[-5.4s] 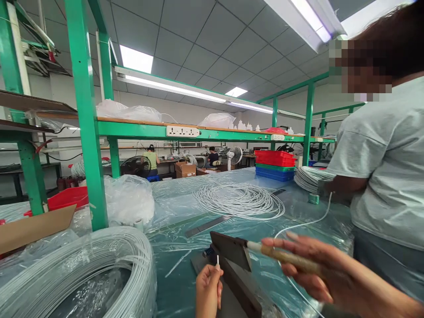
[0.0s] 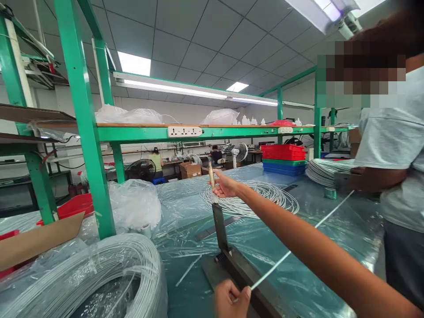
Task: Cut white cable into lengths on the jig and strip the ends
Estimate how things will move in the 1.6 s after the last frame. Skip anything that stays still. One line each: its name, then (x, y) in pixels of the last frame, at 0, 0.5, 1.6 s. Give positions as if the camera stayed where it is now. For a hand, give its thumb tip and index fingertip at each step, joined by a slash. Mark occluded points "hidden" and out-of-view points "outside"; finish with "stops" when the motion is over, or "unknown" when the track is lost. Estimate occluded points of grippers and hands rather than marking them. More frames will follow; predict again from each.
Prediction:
cutter blade lever with wooden handle: (215, 202) (276, 247) (297, 280)
white cable: (258, 283) (246, 286) (248, 287)
left hand: (242, 285)/(236, 299) (239, 285)/(235, 299) (240, 288)/(246, 298)
right hand: (215, 171)/(209, 184) (279, 233)/(276, 239) (314, 290)/(320, 297)

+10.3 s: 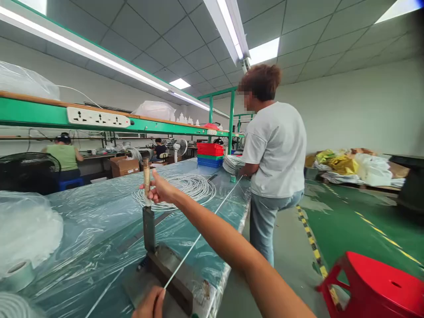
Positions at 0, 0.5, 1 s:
cutter blade lever with wooden handle: (148, 201) (185, 237) (194, 252)
right hand: (156, 170)/(140, 190) (192, 228)/(182, 231) (205, 266)/(201, 260)

